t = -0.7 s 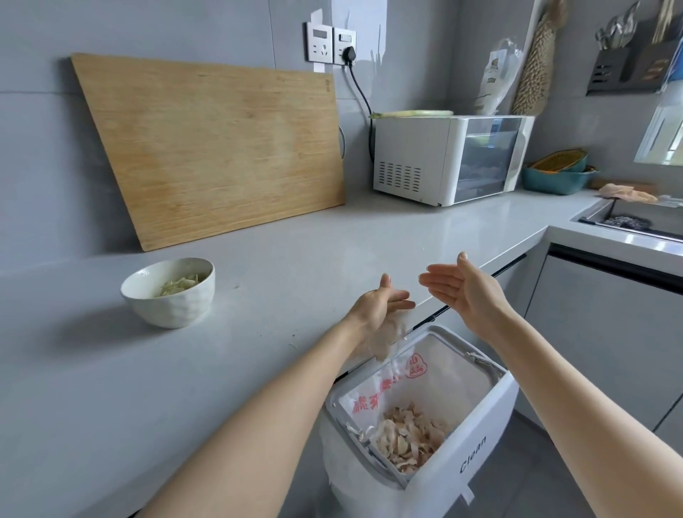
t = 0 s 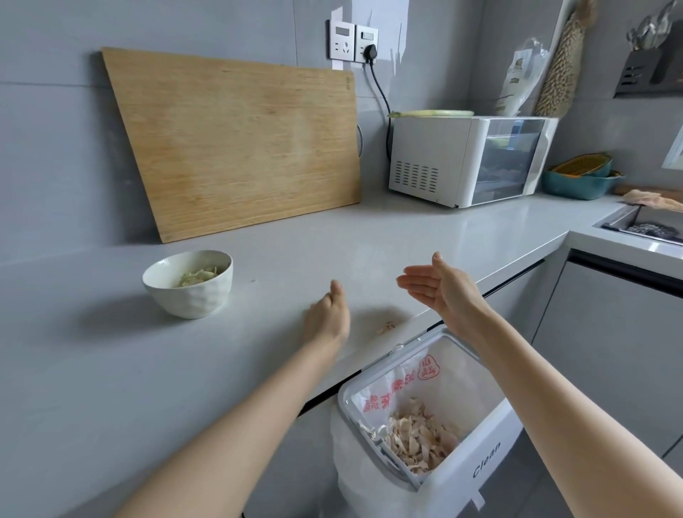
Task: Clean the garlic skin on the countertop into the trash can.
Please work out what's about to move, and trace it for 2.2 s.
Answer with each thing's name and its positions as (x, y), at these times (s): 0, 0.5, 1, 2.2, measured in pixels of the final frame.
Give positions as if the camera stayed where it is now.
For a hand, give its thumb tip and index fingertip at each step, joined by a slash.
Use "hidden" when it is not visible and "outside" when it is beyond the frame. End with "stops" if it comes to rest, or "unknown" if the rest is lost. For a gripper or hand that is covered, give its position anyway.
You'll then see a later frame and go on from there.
left hand: (332, 281)/(338, 293) (392, 271)/(419, 284) (296, 252)/(297, 260) (358, 267)/(376, 285)
right hand: (434, 256)/(402, 273) (470, 256)/(438, 272) (394, 268)/(382, 274) (439, 314)/(423, 310)

